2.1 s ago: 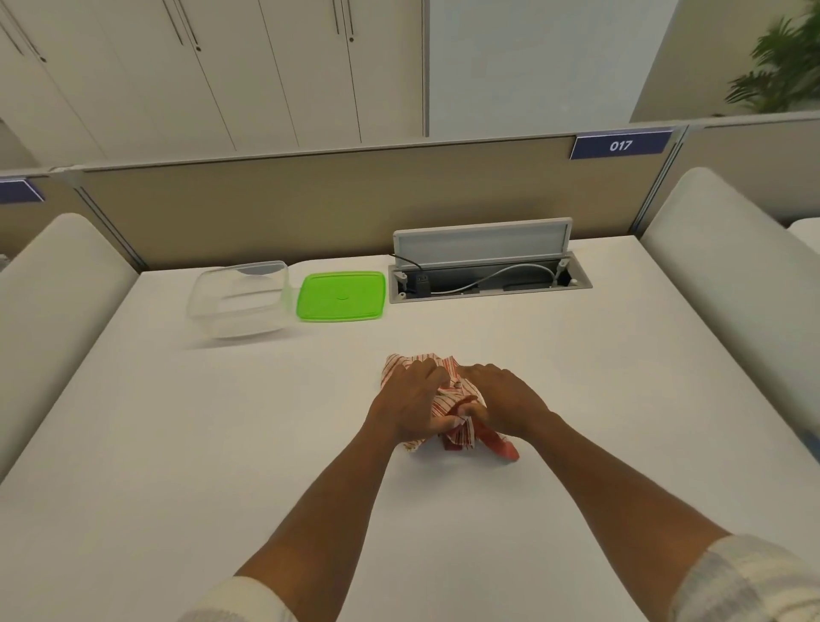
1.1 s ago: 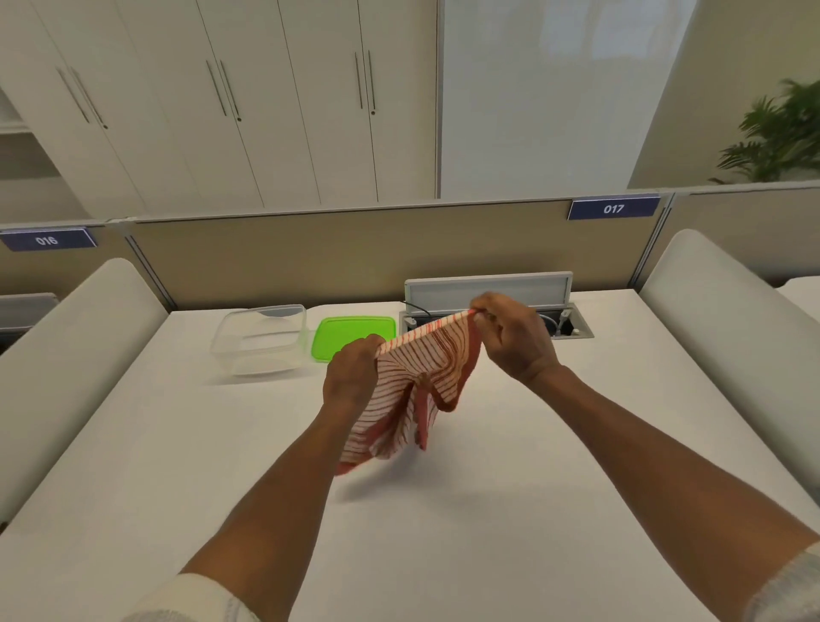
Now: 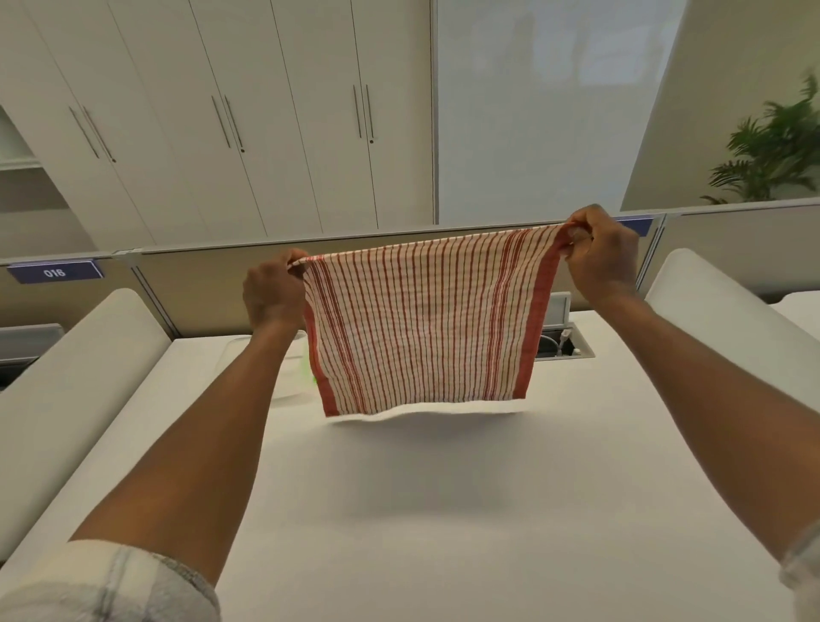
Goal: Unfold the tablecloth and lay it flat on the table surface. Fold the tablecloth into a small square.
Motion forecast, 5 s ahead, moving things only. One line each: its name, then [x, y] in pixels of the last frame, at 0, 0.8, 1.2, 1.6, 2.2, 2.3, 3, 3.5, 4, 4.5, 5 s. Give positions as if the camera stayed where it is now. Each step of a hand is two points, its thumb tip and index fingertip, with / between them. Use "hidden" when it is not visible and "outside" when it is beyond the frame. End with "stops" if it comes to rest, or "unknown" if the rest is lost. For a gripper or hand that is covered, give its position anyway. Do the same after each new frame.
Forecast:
red and white striped cloth: [427, 323] [433, 465] [430, 478] [432, 459] [434, 457] [433, 458] [432, 455] [431, 456] [438, 445] [479, 443] [497, 459]
left hand: [298, 258]/[304, 255] [298, 463]/[300, 459] [306, 453]/[310, 448] [330, 413]/[330, 414] [341, 406]/[338, 405] [341, 407]/[336, 405] [346, 422]/[326, 419] [338, 417]/[329, 421] [370, 380]/[359, 374] [498, 382]/[482, 366] [518, 411]/[510, 401]
right hand: [580, 219]/[573, 224] [596, 456]/[587, 458] [572, 455]/[568, 454] [547, 415]/[547, 417] [538, 415]/[542, 413] [535, 418]/[546, 413] [323, 490]/[336, 461] [332, 477]/[330, 469] [378, 450]/[376, 451] [497, 456]/[503, 456] [531, 486]/[540, 491]

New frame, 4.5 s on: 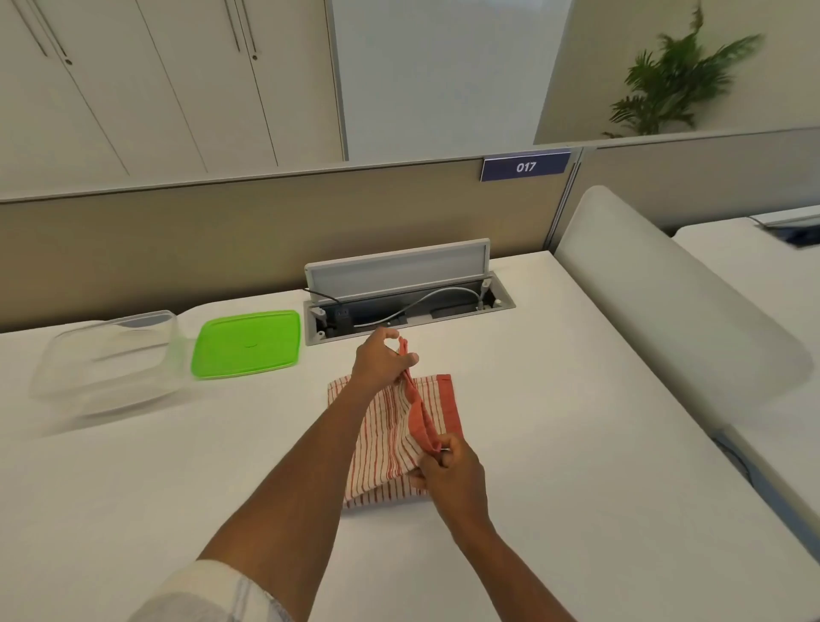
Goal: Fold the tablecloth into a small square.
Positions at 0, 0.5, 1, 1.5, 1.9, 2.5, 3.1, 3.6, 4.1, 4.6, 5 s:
red and white striped cloth: [397, 430] [420, 439] [407, 452] [403, 441] [401, 440] [396, 436] [386, 412] [390, 402] [391, 404] [392, 409] [396, 410]
left hand: [416, 354]/[397, 336] [440, 380]/[431, 369] [394, 430]/[405, 431] [373, 512]/[373, 473] [342, 532]/[350, 498] [337, 482]/[337, 473] [317, 398]/[320, 396] [333, 385]/[324, 372] [378, 395]/[378, 369] [381, 418]/[370, 383] [373, 417]/[356, 384]
right hand: [417, 445]/[424, 443] [457, 466]/[466, 470] [440, 494]/[441, 468] [466, 503]/[456, 479] [465, 509]/[455, 485] [469, 484]/[460, 480] [436, 385]/[442, 377] [439, 368]/[447, 363] [393, 388]/[394, 361] [398, 409]/[413, 376] [426, 405]/[444, 370]

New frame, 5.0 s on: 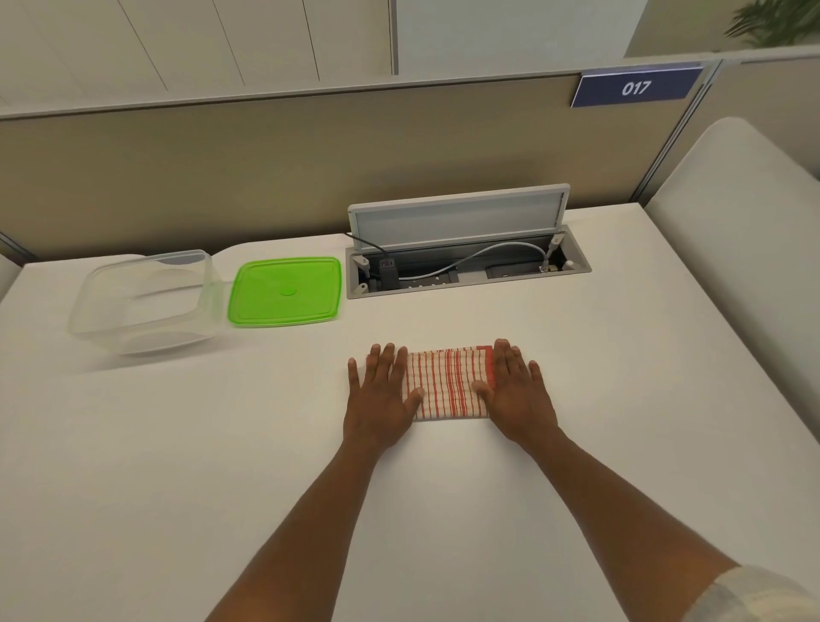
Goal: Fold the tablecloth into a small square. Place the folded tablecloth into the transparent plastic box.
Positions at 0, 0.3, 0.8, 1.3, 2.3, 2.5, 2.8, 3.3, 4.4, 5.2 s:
red and white striped cloth: [443, 382] [435, 385] [432, 399] [434, 412] [323, 383] [262, 372] [168, 351] [75, 289] [121, 294] [125, 294]
left hand: [418, 388]/[400, 349] [381, 376]/[353, 361] [378, 400]/[359, 395] [376, 410]/[373, 408] [251, 390]/[248, 367] [197, 367]/[199, 348] [113, 344]/[117, 331] [27, 284]/[31, 278] [98, 289]/[85, 282] [110, 297]/[92, 282]
right hand: [478, 381]/[502, 342] [486, 376]/[510, 350] [489, 400]/[506, 386] [492, 407]/[492, 405] [380, 345]/[383, 349] [324, 336]/[332, 340] [247, 325]/[252, 331] [163, 266]/[169, 268] [170, 262]/[194, 271] [184, 273]/[200, 273]

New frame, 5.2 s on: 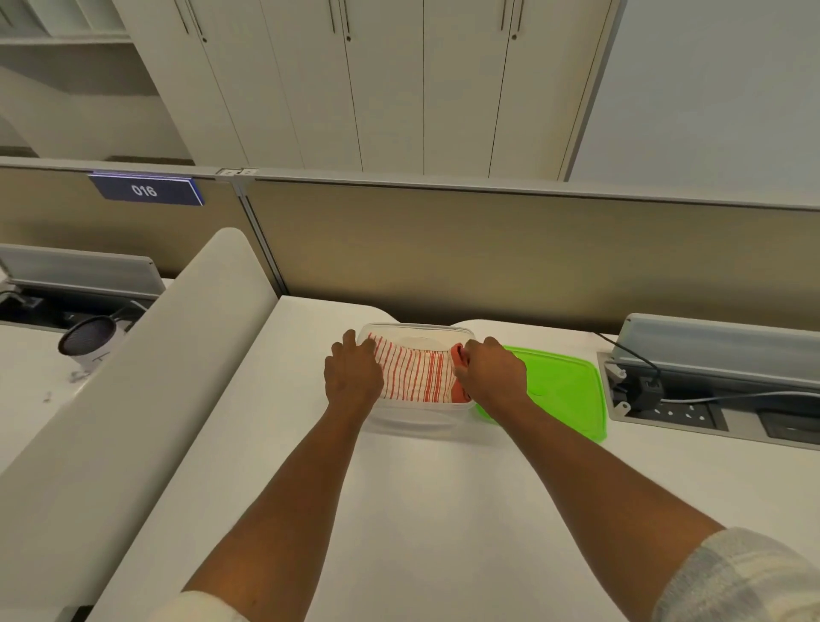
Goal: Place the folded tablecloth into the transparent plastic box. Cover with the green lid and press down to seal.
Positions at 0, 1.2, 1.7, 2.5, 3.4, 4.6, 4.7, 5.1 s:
green plastic lid: [546, 391] [543, 390] [560, 388] [553, 343] [423, 337] [420, 363] stops
left hand: [387, 364]/[369, 343] [509, 419]/[519, 414] [518, 420]/[540, 416] [497, 345]/[468, 298] [370, 355]/[342, 320] [378, 367]/[355, 343] stops
right hand: [462, 356]/[471, 357] [620, 438]/[596, 418] [651, 445]/[628, 426] [644, 369]/[640, 358] [482, 345]/[487, 312] [465, 370]/[486, 345] stops

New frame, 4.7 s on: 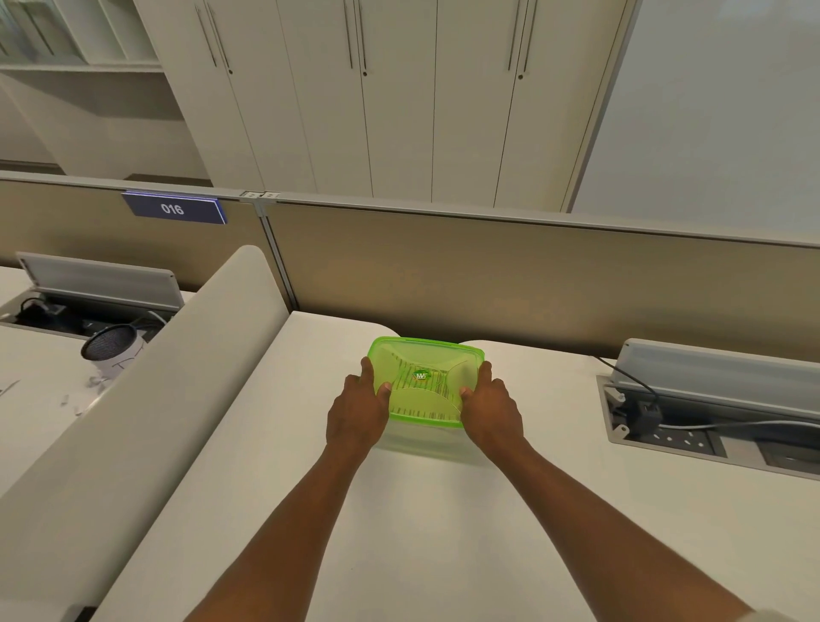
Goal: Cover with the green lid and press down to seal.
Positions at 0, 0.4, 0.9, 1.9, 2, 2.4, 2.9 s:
left hand: [384, 381]/[363, 357] [381, 380]/[364, 354] [389, 388]/[367, 361] [394, 392]/[369, 363] [395, 392]/[370, 363] [419, 387]/[395, 353] [429, 391]/[418, 364]
right hand: [468, 387]/[489, 364] [467, 387]/[489, 363] [479, 385]/[493, 356] [479, 386]/[494, 361] [478, 386]/[492, 361] [460, 381]/[471, 353] [449, 381]/[459, 360]

